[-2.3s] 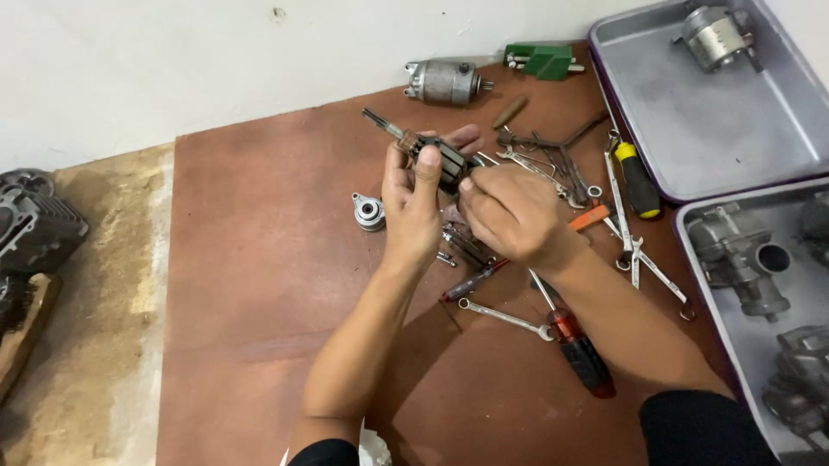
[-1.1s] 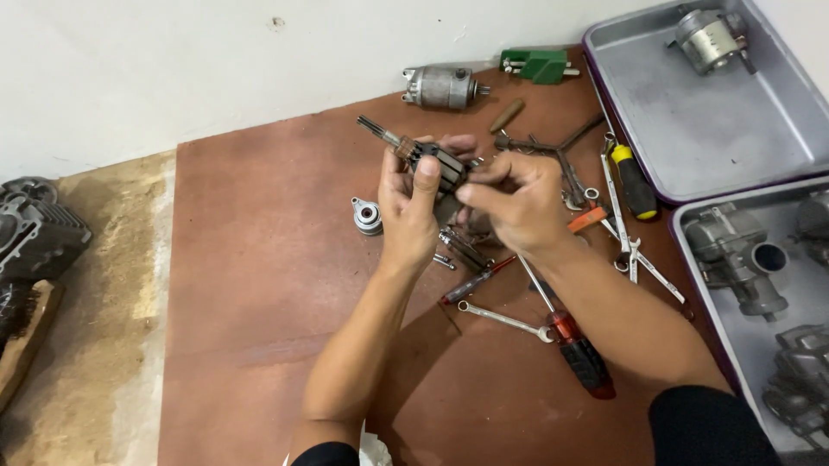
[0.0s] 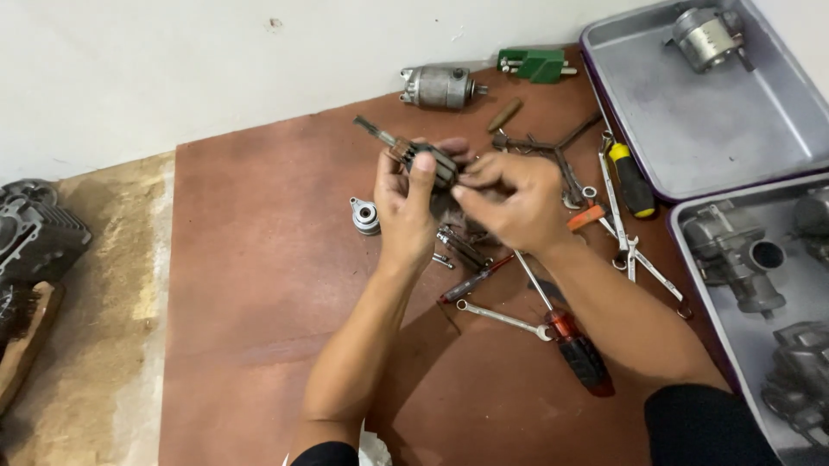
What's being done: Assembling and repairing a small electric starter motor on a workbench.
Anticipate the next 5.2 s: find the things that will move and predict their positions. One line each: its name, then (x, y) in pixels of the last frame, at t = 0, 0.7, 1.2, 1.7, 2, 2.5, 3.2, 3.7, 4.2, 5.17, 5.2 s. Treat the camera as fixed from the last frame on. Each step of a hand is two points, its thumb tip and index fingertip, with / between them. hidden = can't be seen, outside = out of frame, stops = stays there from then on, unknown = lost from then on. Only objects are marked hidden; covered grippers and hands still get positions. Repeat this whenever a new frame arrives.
right hand: (453, 189)/(469, 187) (445, 189)/(453, 189) (444, 184)/(461, 190) (444, 192)/(461, 190) (450, 193)/(459, 196) (451, 184)/(457, 191) (459, 191)/(458, 186) (448, 198)/(453, 196) (450, 194)/(457, 195) (448, 187)/(452, 191) (448, 183)/(452, 188)

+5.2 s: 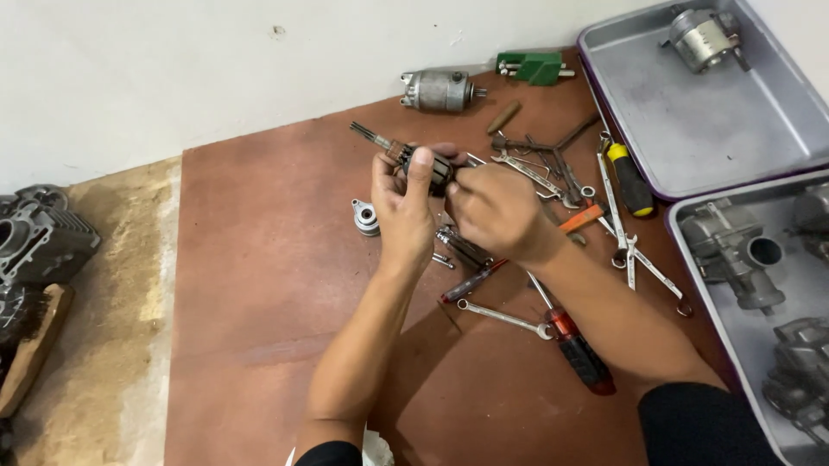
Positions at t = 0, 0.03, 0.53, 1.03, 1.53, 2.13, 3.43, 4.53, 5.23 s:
motor armature with splined shaft: (422, 164) (422, 163) (423, 165) (423, 167) (425, 167) (417, 165) (475, 168) (497, 159) (467, 183)
small gray piece of sandpaper: hidden hidden (440, 204) (441, 205) (445, 206) (465, 200) hidden hidden hidden
black cylindrical motor housing: hidden hidden hidden hidden hidden (458, 178) (454, 194) (464, 189) (451, 198)
left hand: (422, 152)/(415, 149) (423, 152)/(414, 149) (424, 156)/(417, 150) (422, 155)/(416, 146) (420, 158)/(412, 148) (405, 157)/(409, 138) (482, 200)/(459, 178) (486, 216)/(454, 165) (463, 220)/(447, 179)
right hand: (446, 189)/(450, 193) (447, 186)/(450, 191) (445, 195)/(459, 193) (447, 197)/(456, 188) (457, 195)/(469, 194) (476, 185)/(478, 179) (469, 196)/(474, 173) (498, 153)/(508, 140) (472, 183)/(476, 172)

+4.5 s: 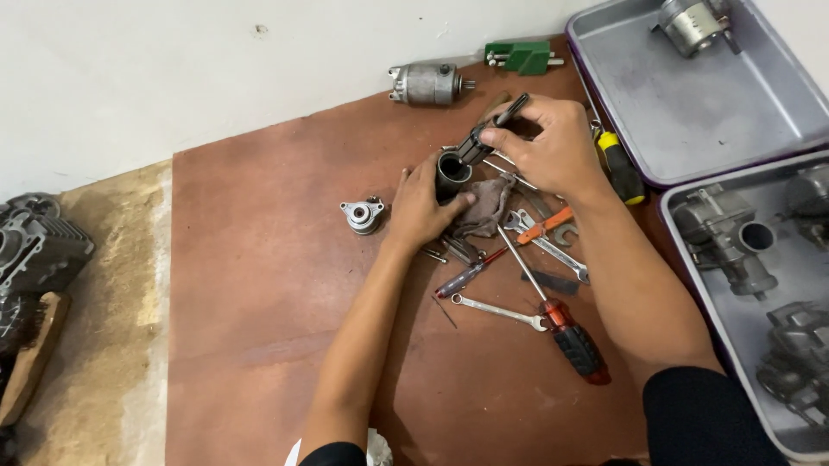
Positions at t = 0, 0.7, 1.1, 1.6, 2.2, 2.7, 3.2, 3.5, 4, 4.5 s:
motor armature with splined shaft: (479, 144) (450, 169) (442, 180) (442, 181) (445, 182) (451, 179) (449, 181) (451, 180) (450, 177) (448, 174)
black cylindrical motor housing: (451, 176) (438, 186) (435, 186) (436, 187) (438, 188) (442, 185) stops
left hand: (474, 202)/(441, 152) (451, 208)/(434, 167) (450, 207)/(437, 167) (449, 209)/(440, 170) (451, 209)/(439, 174) (456, 207)/(441, 171) (456, 208)/(443, 172) (457, 209)/(444, 172) (458, 207)/(440, 173) (458, 202)/(437, 173)
right hand: (480, 137)/(489, 124) (455, 169)/(458, 157) (447, 182)/(444, 170) (449, 186)/(446, 181) (442, 190)/(442, 181) (449, 189)/(449, 175) (455, 192)/(445, 180) (452, 194)/(450, 178) (449, 182)/(450, 174) (442, 175)/(450, 167)

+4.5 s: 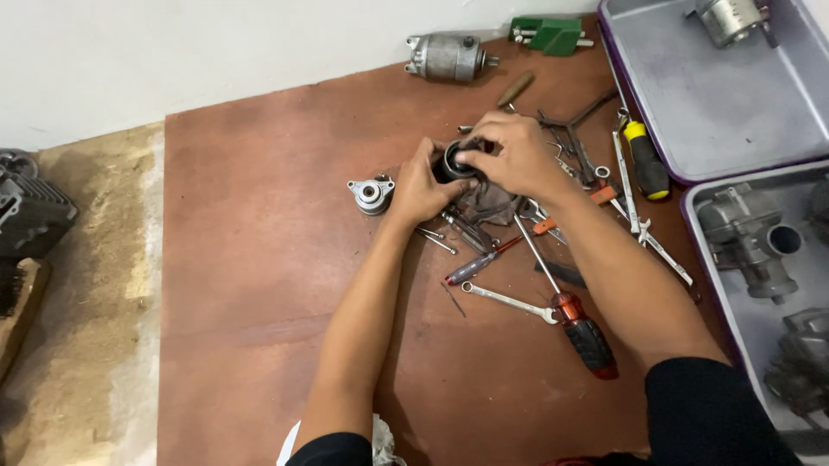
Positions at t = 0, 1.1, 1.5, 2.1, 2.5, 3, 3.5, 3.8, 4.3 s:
right hand: (457, 158)/(467, 149) (456, 149)/(461, 124) (456, 147)/(461, 132) (449, 148)/(458, 124) (458, 143)/(464, 130) (457, 147)/(473, 133) (450, 148)/(457, 126) (448, 149)/(460, 128) (454, 146)/(474, 134)

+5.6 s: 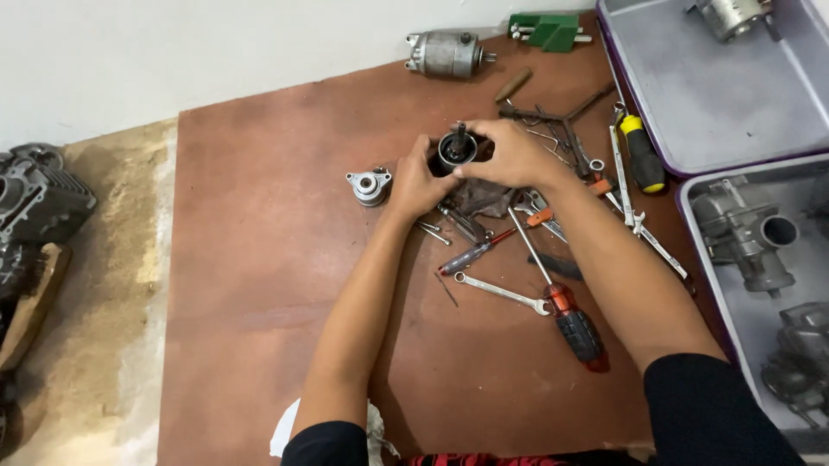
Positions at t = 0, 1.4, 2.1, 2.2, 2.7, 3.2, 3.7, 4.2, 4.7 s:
motor armature with splined shaft: (457, 145) (387, 222) (378, 243) stops
black cylindrical motor housing: (453, 153) (387, 223) (375, 247) (374, 244) stops
silver motor end cap: (368, 186) (368, 186) (368, 186) (368, 186) (349, 179) (359, 171) (383, 166) (373, 178) (364, 187)
left hand: (465, 175)/(442, 145) (402, 239)/(383, 160) (402, 266)/(376, 202) (402, 262)/(371, 201) (397, 254)/(365, 205) (409, 264)/(369, 207) stops
right hand: (456, 175)/(459, 137) (394, 251)/(378, 202) (385, 271)/(358, 224) (386, 267)/(353, 221) (345, 205)/(346, 168) (362, 174)/(348, 153) (393, 144)/(366, 146) (392, 172)/(360, 151) (387, 189)/(353, 164)

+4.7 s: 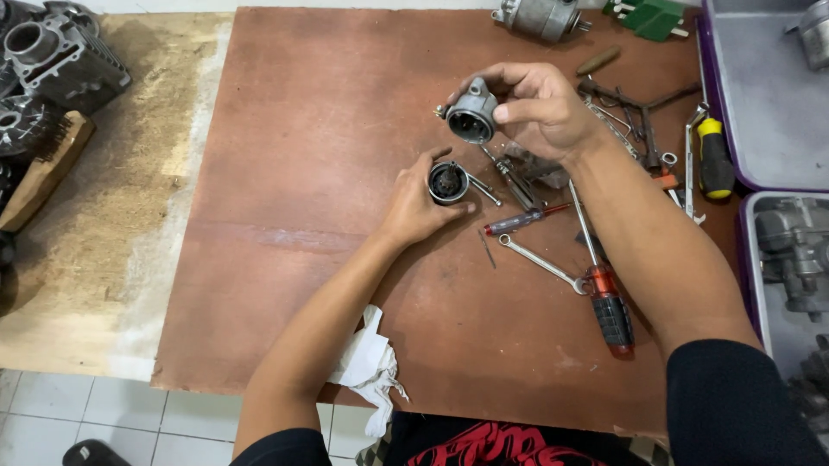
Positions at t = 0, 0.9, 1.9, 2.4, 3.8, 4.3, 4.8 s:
silver motor end cap: (471, 114) (473, 117) (472, 132) (473, 120) (456, 161) (453, 167) (447, 173)
left hand: (470, 212)/(447, 149) (472, 212)/(448, 148) (469, 220)/(467, 155) (458, 214)/(455, 155) (464, 214)/(448, 168) (462, 215)/(448, 179) (468, 211)/(454, 168)
right hand: (499, 119)/(472, 86) (506, 130)/(473, 97) (502, 149)/(464, 116) (504, 132)/(467, 96) (477, 175)/(446, 153) (475, 182)/(443, 163) (468, 187)/(439, 170)

